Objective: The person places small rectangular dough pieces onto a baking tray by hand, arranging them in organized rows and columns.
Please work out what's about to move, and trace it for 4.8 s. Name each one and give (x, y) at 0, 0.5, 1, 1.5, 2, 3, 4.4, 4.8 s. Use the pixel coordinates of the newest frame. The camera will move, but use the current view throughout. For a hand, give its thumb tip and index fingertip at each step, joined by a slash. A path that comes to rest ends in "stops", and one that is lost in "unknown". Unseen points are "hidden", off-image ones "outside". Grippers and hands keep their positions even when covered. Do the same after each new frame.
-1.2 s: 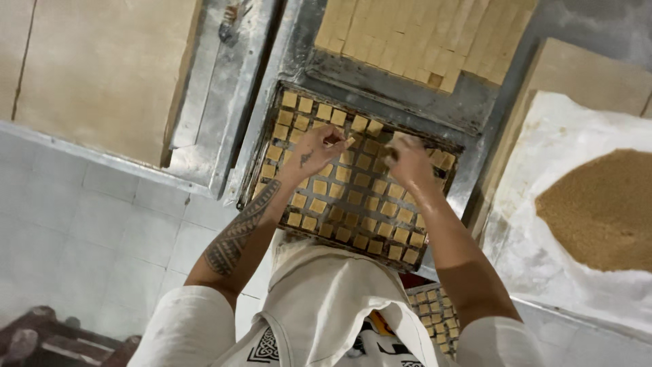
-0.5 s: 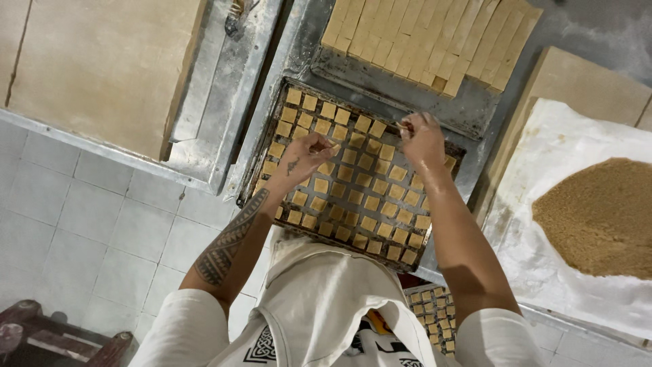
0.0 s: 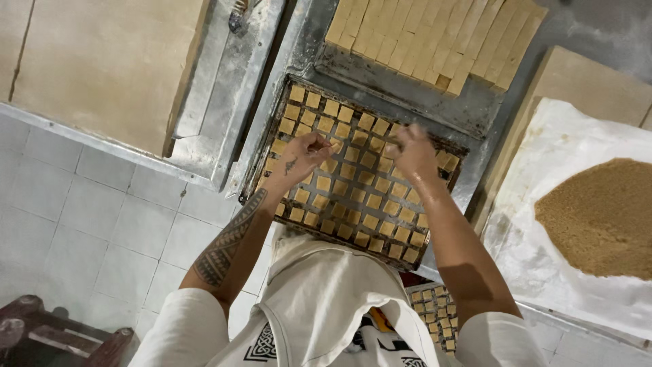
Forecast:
small square dough piece: (333, 148) (358, 150) (413, 138) stops
small square dough piece: hidden hidden hidden hidden hidden hidden (445, 149) (434, 99)
small square dough piece: hidden hidden hidden hidden hidden hidden (454, 154) (475, 115)
small square dough piece: (442, 159) (442, 159) (442, 159) (438, 156) (429, 158) (414, 162) hidden (432, 151)
small square dough piece: (451, 163) (452, 161) (453, 158) (444, 157) (435, 159) hidden hidden (447, 155)
left hand: (332, 149)/(328, 150) (365, 154)/(361, 153) (413, 149)/(416, 140) (379, 149)/(381, 141) (354, 163)/(356, 158) (358, 161)/(358, 157) (434, 146)/(433, 140) (428, 94)/(425, 92)
right hand: (390, 148)/(396, 134) (434, 155)/(440, 151) (445, 169)/(456, 157) (436, 166)/(444, 151) (430, 169)/(440, 153) (411, 159)/(420, 143) (452, 161)/(458, 151) (470, 118)/(475, 113)

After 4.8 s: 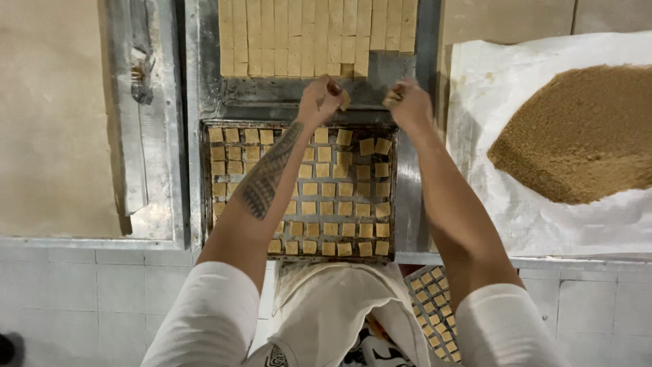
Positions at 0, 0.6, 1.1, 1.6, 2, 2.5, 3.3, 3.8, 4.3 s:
small square dough piece: (344, 99) (334, 92) (334, 92) (334, 92) (336, 96) (332, 87) (358, 113) (365, 130) (365, 135)
left hand: (341, 94)/(338, 92) (358, 147)/(360, 134) (359, 145)/(360, 137) (356, 151)/(362, 139) (335, 111)/(337, 103) (330, 93)/(329, 93) (360, 110)/(363, 112) (365, 133)/(366, 130) (360, 143)/(360, 131)
right hand: (390, 101)/(394, 93) (383, 155)/(388, 134) (385, 151)/(387, 138) (384, 159)/(384, 136) (378, 124)/(383, 117) (380, 121)/(384, 116) (368, 110)/(375, 117) (391, 136)/(392, 128) (385, 141)/(391, 128)

